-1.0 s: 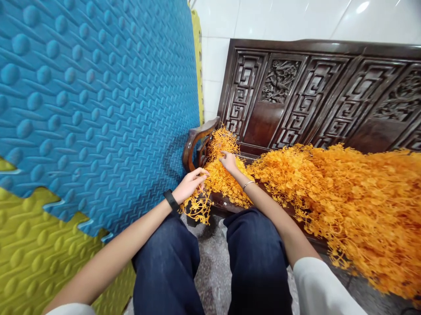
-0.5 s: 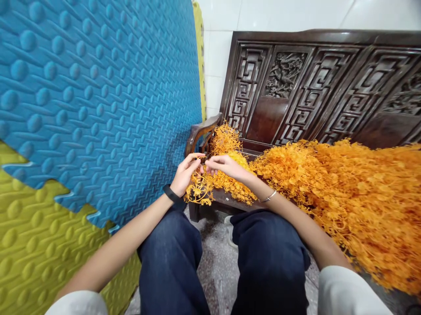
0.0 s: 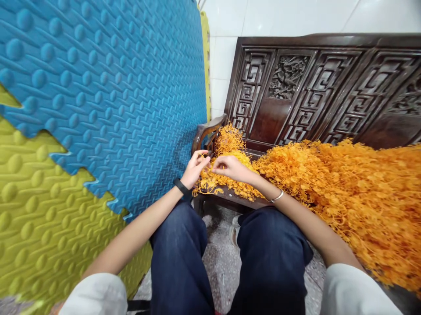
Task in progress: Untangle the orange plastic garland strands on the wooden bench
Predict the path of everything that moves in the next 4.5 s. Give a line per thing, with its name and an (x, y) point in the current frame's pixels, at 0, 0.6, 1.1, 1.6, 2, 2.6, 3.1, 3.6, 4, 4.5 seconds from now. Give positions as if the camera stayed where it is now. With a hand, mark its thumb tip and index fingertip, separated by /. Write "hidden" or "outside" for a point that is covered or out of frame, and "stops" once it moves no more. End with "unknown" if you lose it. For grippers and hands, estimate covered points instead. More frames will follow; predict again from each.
orange plastic garland strand: (207, 179) (208, 168) (208, 167) (207, 163) (217, 165) (211, 166) (214, 177) (204, 177) (209, 184) (206, 184)
left hand: (211, 158)/(208, 153) (212, 171)/(204, 157) (210, 168)/(210, 164) (209, 161)/(209, 171) (217, 164)/(216, 170) (207, 165)/(205, 164) (217, 180)/(212, 174) (217, 172)/(214, 166) (219, 169)/(215, 163) (224, 171)/(212, 169)
right hand: (211, 171)/(214, 173) (219, 155)/(221, 158) (214, 161)/(216, 162) (210, 161)/(213, 165) (221, 155)/(223, 160) (222, 149)/(227, 152) (219, 148)/(218, 150) (211, 164)/(214, 163) (213, 165)/(215, 164) (212, 168)/(219, 166)

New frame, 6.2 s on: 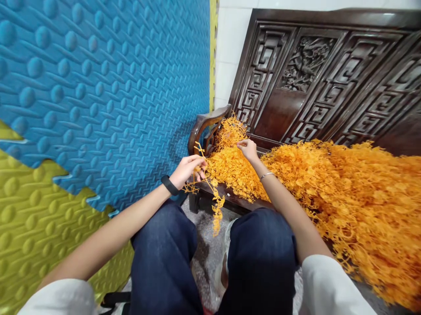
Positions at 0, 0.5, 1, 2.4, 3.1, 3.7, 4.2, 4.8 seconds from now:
orange plastic garland strand: (206, 182) (203, 175) (202, 181) (219, 191) (196, 179) (204, 174) (204, 176) (209, 179)
left hand: (209, 157)/(206, 165) (201, 151)/(210, 160) (210, 153)/(215, 159) (221, 163)/(210, 176) (201, 151)/(208, 165) (206, 146)/(212, 161) (215, 158)/(208, 163) (220, 170)/(215, 175)
right hand: (238, 145)/(237, 145) (236, 141)/(230, 142) (206, 174)/(198, 167) (254, 134)/(255, 135) (243, 148)/(243, 148) (214, 160)/(214, 161) (216, 173)/(214, 170) (214, 160)/(215, 155)

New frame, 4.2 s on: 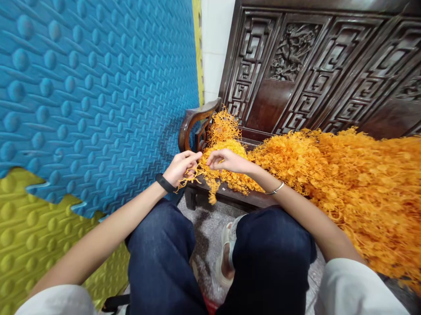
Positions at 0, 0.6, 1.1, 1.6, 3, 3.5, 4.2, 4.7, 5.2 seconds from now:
orange plastic garland strand: (196, 172) (202, 175) (202, 179) (202, 192) (197, 167) (196, 170) (196, 179) (201, 191) (190, 187)
left hand: (205, 154)/(199, 159) (212, 165)/(208, 171) (212, 166)/(198, 173) (213, 170)/(199, 180) (197, 147)/(198, 165) (203, 156)/(201, 175) (205, 166)/(201, 172) (208, 159)/(209, 164) (215, 159)/(205, 171)
right hand: (209, 169)/(206, 166) (205, 156)/(205, 150) (210, 155)/(212, 148) (244, 121)/(249, 122) (216, 148)/(211, 132) (213, 150)/(210, 134) (213, 162)/(208, 159) (202, 168)/(202, 161) (213, 150)/(216, 150)

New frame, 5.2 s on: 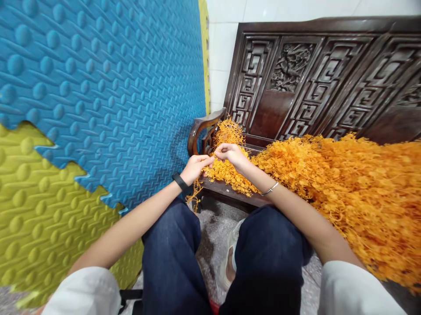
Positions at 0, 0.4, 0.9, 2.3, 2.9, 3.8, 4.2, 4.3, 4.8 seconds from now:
orange plastic garland strand: (197, 184) (196, 183) (205, 188) (205, 185) (211, 182) (206, 182) stops
left hand: (219, 159)/(211, 170) (211, 163)/(208, 170) (212, 167)/(211, 166) (205, 158)/(200, 159) (213, 161)/(207, 164) (209, 166)/(205, 167) (211, 171)/(207, 169) (212, 172)/(207, 169) (214, 166)/(208, 170)
right hand: (218, 152)/(220, 152) (244, 153)/(244, 154) (227, 161)/(224, 157) (216, 162)/(208, 154) (206, 161)/(208, 160) (230, 161)/(226, 160) (224, 159)/(221, 160) (215, 156)/(214, 159) (206, 161)/(208, 163)

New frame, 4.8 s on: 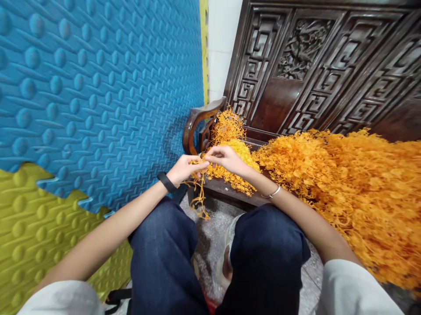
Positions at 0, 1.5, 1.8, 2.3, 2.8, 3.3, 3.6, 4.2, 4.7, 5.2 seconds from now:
orange plastic garland strand: (200, 184) (201, 184) (195, 184) (191, 185) (190, 184) (185, 186) (192, 186) (197, 184) (196, 186) (197, 181)
left hand: (213, 165)/(207, 169) (213, 168)/(207, 168) (213, 170)/(206, 172) (212, 165)/(210, 162) (210, 157)/(208, 167) (205, 159)/(205, 165) (209, 162)/(210, 161) (215, 165)/(208, 167) (219, 180)/(211, 162) (218, 173)/(210, 162)
right hand: (204, 160)/(207, 161) (222, 153)/(219, 154) (198, 163)/(201, 158) (203, 159)/(206, 156) (203, 155)/(209, 156) (241, 144)/(243, 148) (235, 153)/(233, 151) (229, 155)/(225, 153) (203, 170)/(202, 169) (207, 159)/(209, 160)

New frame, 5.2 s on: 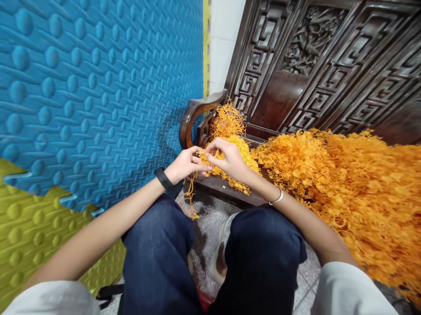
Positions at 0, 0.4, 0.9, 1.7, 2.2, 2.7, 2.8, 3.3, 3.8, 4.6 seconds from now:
orange plastic garland strand: (194, 179) (184, 179) (184, 175) (188, 177) (199, 169) (201, 178) (201, 177) (200, 175) (203, 170) (202, 167)
left hand: (217, 171)/(208, 159) (215, 156)/(210, 161) (217, 160)/(212, 169) (215, 159)/(213, 161) (209, 147)/(208, 148) (207, 147)/(206, 148) (206, 147)/(205, 148) (199, 142)/(189, 137) (210, 150)/(204, 153) (211, 149)/(204, 157)
right hand: (205, 155)/(208, 157) (208, 151)/(211, 147) (234, 134)/(236, 137) (231, 150)/(229, 149) (232, 147)/(228, 145) (198, 170)/(196, 165) (194, 176)/(190, 167) (195, 162)/(189, 158) (210, 146)/(209, 135) (234, 136)/(241, 132)

